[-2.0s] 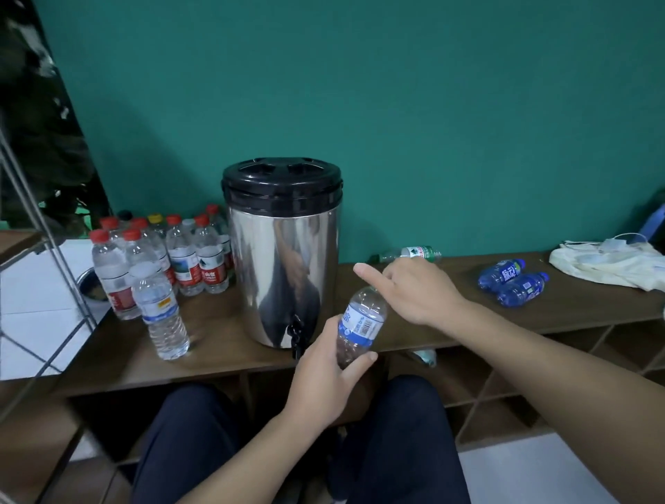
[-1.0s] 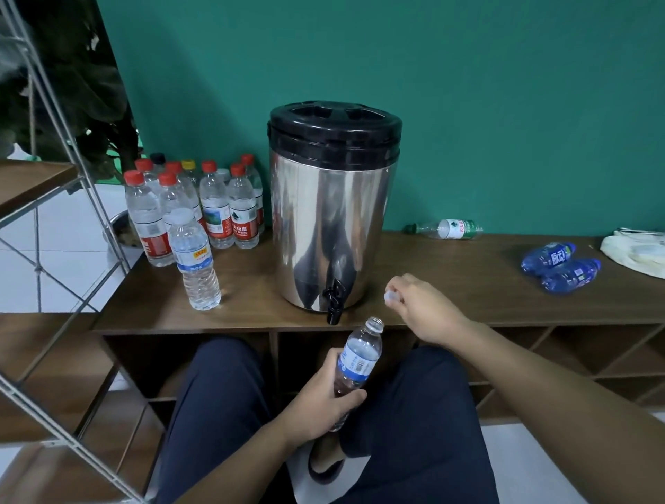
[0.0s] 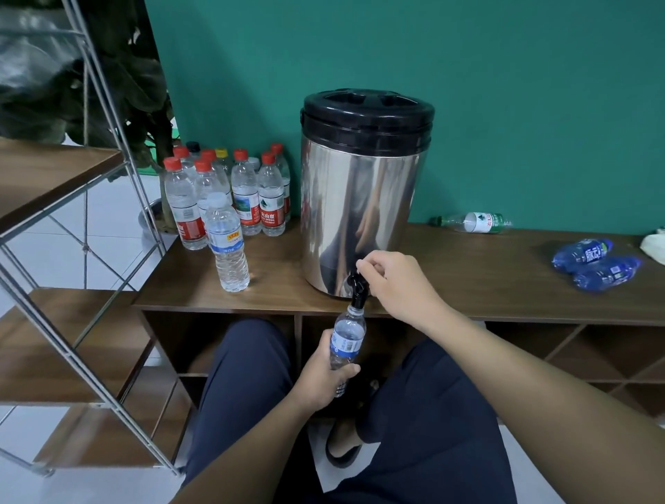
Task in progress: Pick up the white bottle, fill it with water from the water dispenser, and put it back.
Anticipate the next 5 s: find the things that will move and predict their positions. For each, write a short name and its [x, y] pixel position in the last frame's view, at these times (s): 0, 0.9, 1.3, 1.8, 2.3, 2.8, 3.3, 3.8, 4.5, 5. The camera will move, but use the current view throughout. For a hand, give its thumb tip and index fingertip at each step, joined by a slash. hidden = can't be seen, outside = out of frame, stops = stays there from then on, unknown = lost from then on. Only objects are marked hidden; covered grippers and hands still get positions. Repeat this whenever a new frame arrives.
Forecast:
black dispenser tap lever: [359, 275] [377, 285] stops
right hand: [361, 261]/[369, 283] [348, 329]/[347, 325] [339, 355]/[343, 333] [339, 356]/[343, 334] [342, 357]/[343, 333] [344, 358]/[347, 330] stops

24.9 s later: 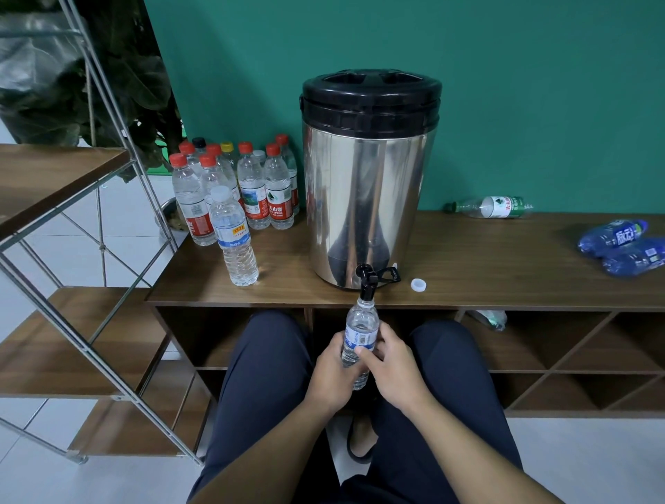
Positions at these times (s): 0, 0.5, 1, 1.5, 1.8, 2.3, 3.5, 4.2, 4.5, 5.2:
clear bottle with blue and white label: [359, 339] [359, 339] [360, 338] [359, 337] [359, 336] [359, 338] [368, 352] [344, 335] [320, 308] [280, 261]
white bottle cap: [418, 285] [418, 285] [418, 285] [418, 285] hidden hidden [385, 308] [355, 288] [328, 263] [268, 206]
black dispenser tap lever: [388, 275] [388, 275] [388, 275] [388, 275] [387, 274] [373, 263] [369, 270] stops
left hand: [370, 358]/[363, 337] [369, 359]/[362, 336] [367, 359]/[362, 335] [369, 356]/[361, 334] [369, 357]/[361, 334] [369, 357]/[361, 336] [373, 374]/[367, 352] [349, 362]/[344, 325] [328, 333]/[322, 301] [293, 282]/[280, 259]
right hand: [358, 349]/[360, 324] [358, 350]/[361, 323] [357, 348]/[361, 321] [362, 337]/[368, 311] [394, 280]/[387, 284] [373, 268]/[373, 278] [383, 312]/[387, 317] [356, 290]/[354, 291] [301, 247]/[354, 259] [259, 209]/[292, 216]

